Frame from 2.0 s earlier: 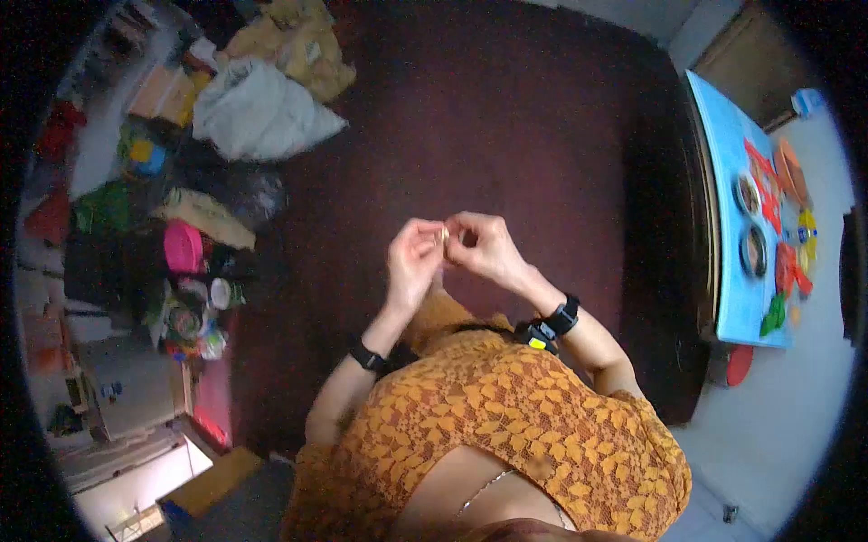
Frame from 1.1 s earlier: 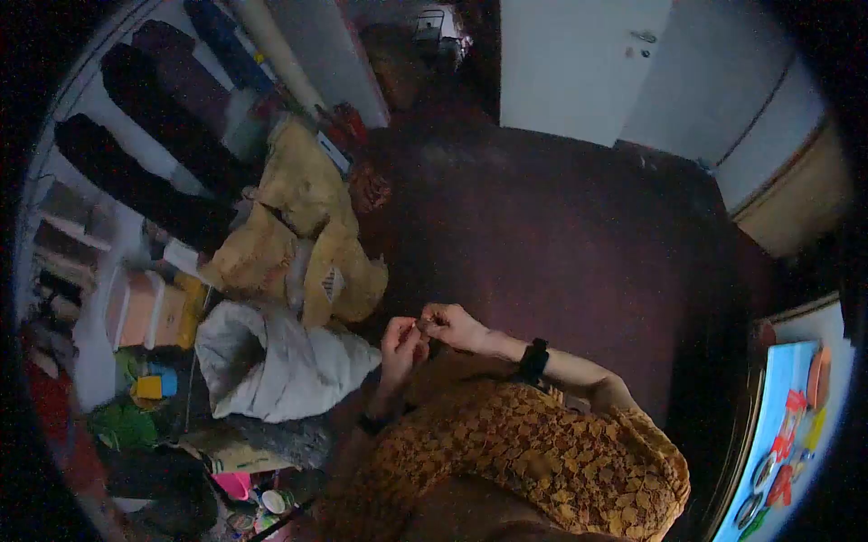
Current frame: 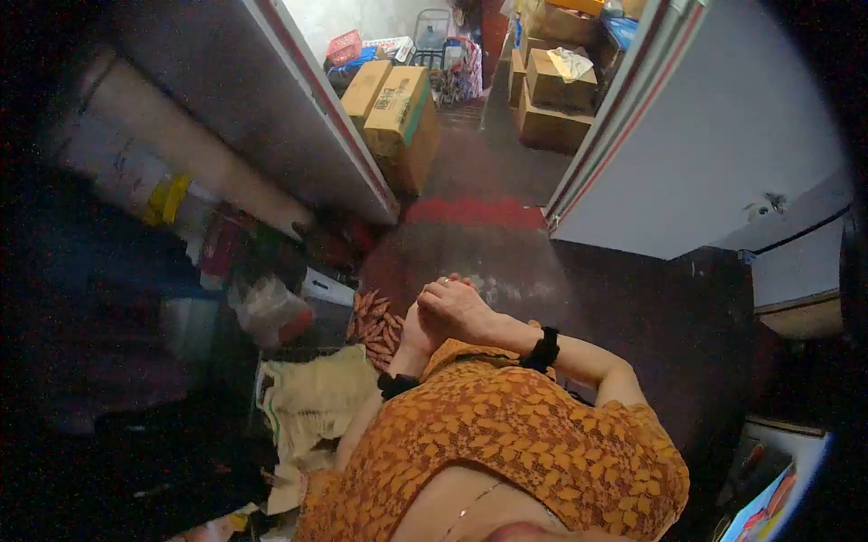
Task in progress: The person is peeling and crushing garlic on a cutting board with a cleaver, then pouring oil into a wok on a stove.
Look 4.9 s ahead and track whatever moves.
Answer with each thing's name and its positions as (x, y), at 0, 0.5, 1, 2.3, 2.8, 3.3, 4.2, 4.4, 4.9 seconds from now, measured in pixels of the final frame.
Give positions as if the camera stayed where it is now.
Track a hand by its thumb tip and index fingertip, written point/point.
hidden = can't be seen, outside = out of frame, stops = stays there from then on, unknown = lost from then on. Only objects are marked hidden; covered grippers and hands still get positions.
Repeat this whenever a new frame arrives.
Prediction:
garlic clove: (456, 311) (412, 117) (434, 28) (544, 93) (633, 293) (646, 506) outside hidden hidden
garlic clove: hidden (403, 126) (425, 34) hidden hidden hidden hidden hidden hidden
left hand: (432, 290)/(452, 281) (406, 112)/(417, 109) (425, 26)/(437, 26) (548, 94)/(544, 95) (613, 266)/(604, 270) (649, 506)/(644, 501) outside unknown
right hand: (438, 318)/(425, 303) (434, 96)/(431, 92) (461, 35)/(459, 37) (548, 89)/(552, 92) (615, 261)/(614, 266) (647, 508)/(643, 507) outside outside outside

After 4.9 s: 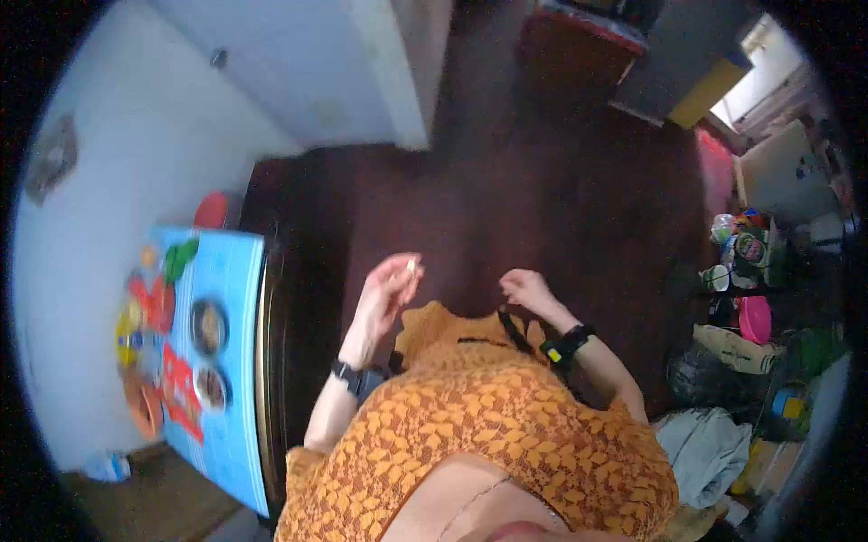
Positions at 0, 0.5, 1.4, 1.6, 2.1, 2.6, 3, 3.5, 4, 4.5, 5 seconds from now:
garlic clove: (411, 267) (433, 56) outside outside outside outside outside outside outside outside outside
left hand: (410, 272)/(416, 261) (421, 58)/(428, 62) outside outside outside outside outside outside outside outside outside
right hand: (505, 285)/(503, 288) (492, 124)/(495, 130) outside outside outside outside outside outside outside outside outside

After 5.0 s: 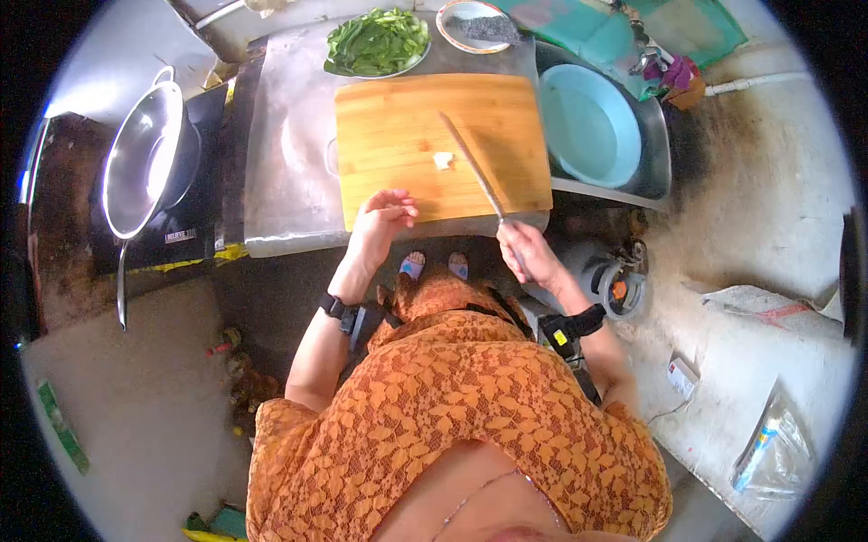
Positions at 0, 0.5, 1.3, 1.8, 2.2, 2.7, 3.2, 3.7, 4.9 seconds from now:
steel cleaver: (477, 173) (520, 170) (464, 167) (478, 162) (502, 157) (481, 179) (444, 181) (505, 139) (481, 111)
garlic clove: (442, 160) (465, 132) (463, 131) (462, 131) (462, 131) (462, 131) (462, 131) (462, 131) (451, 162)
left hand: (403, 203)/(405, 193) (456, 131)/(458, 127) (380, 163)/(382, 171) (414, 170)/(414, 172) (448, 136)/(446, 135) (421, 162)/(420, 157) (363, 159)/(364, 152) (428, 158)/(427, 147) (442, 161)/(446, 156)
right hand: (503, 224)/(506, 246) (537, 225)/(531, 249) (475, 240)/(492, 239) (509, 213)/(509, 240) (528, 213)/(523, 242) (499, 245)/(508, 254) (470, 240)/(487, 240) (509, 217)/(521, 222) (461, 157)/(457, 156)

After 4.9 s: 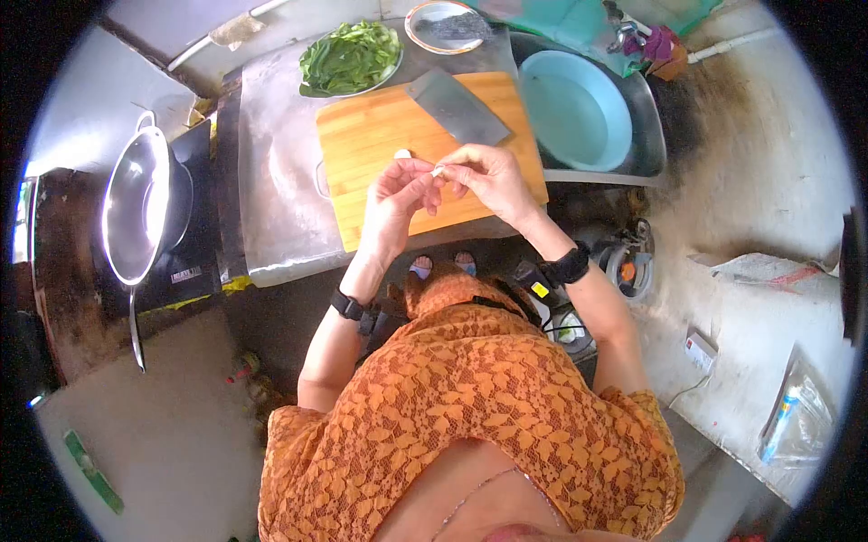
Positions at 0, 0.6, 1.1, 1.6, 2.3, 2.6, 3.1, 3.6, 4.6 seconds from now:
garlic clove: (438, 172) (443, 174) (444, 172) (444, 181) (450, 180) (456, 185) (413, 164) stops
small garlic piece: hidden hidden hidden hidden hidden hidden (469, 198) (476, 196) (607, 360)
left hand: (426, 176)/(429, 169) (443, 182)/(444, 173) (447, 183)/(445, 180) (444, 184)/(449, 181) (458, 199)/(459, 183) (455, 200)/(461, 189) (459, 201)/(461, 194) (474, 200)/(472, 193) (603, 350)/(606, 349)
right hand: (445, 169)/(441, 168) (458, 175)/(461, 176) (462, 178)/(466, 178) (466, 184)/(468, 190) (464, 192)/(468, 193) (471, 194)/(470, 204) (483, 191)/(482, 198) (489, 204)/(488, 198) (616, 363)/(618, 364)

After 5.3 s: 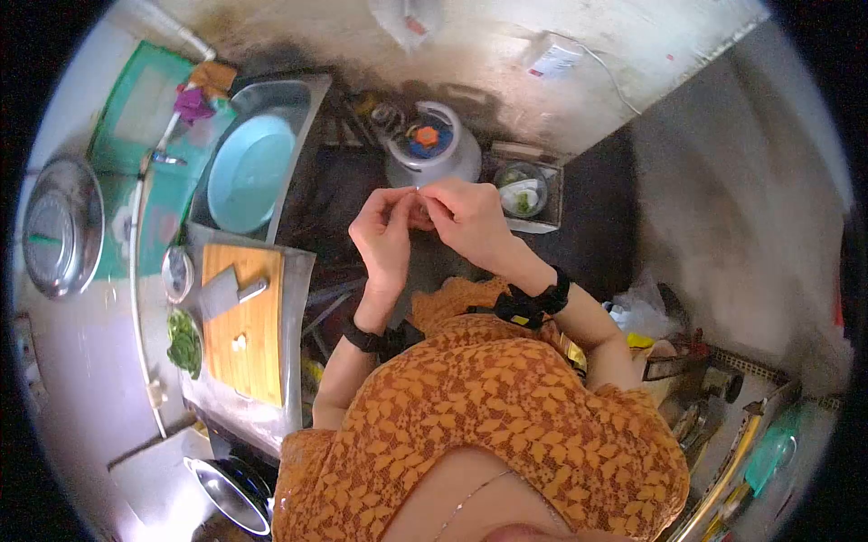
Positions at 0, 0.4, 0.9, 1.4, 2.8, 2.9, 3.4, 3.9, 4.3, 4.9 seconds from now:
garlic clove: (243, 341) (243, 341) (243, 341) (243, 341) (243, 341) (243, 341) (243, 341) (240, 340) (229, 358) (223, 365)
small garlic piece: (418, 194) (541, 140) hidden hidden (327, 416) (314, 415) (260, 384) (234, 367) (229, 371) (220, 378)
left hand: (408, 195)/(415, 193) (532, 135)/(535, 137) (637, 118)/(632, 117) (640, 116)/(635, 119) (325, 422)/(321, 406) (311, 422)/(306, 407) (268, 385)/(268, 382) (237, 373)/(236, 369) (223, 370)/(223, 362) (213, 381)/(216, 374)
right hand: (428, 201)/(427, 195) (547, 144)/(544, 141) (646, 124)/(645, 124) (649, 123)/(647, 123) (330, 407)/(326, 406) (315, 402)/(312, 401) (250, 339)/(254, 341) (231, 349)/(232, 343) (219, 370)/(217, 367) (212, 373)/(210, 372)

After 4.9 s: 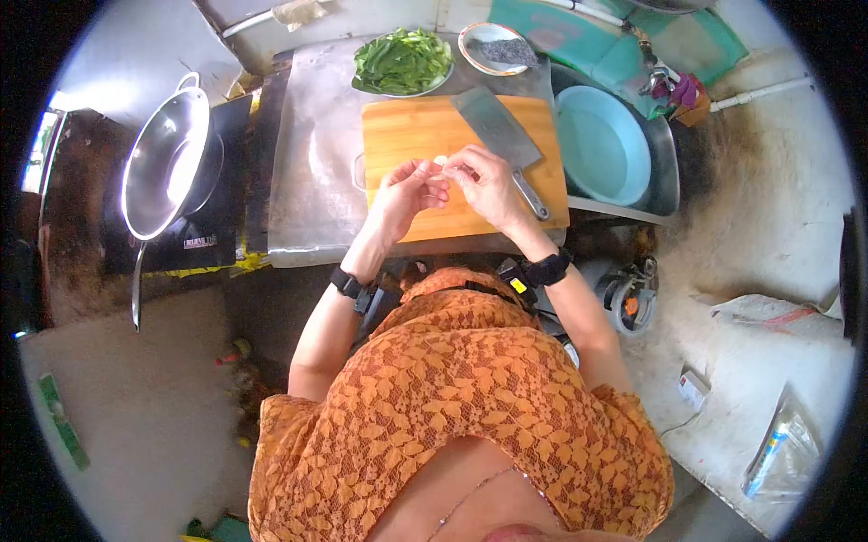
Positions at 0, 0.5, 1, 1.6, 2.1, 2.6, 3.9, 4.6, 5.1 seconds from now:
garlic clove: (439, 169) (450, 172) (447, 185) (443, 183) (446, 181) (437, 185) (434, 192) (437, 193) (421, 179)
left hand: (431, 168)/(439, 170) (446, 178)/(451, 180) (438, 182)/(438, 179) (437, 179)/(443, 172) (440, 186)/(440, 173) (438, 186)/(440, 180) (428, 188)/(432, 183) (429, 187)/(433, 181) (423, 183)/(427, 172)
right hand: (450, 171)/(451, 167) (454, 176)/(459, 169) (461, 180)/(459, 176) (455, 183)/(460, 180) (453, 183)/(456, 179) (441, 185)/(445, 178) (444, 186)/(441, 189) (444, 189)/(445, 198) (441, 188)/(439, 181)

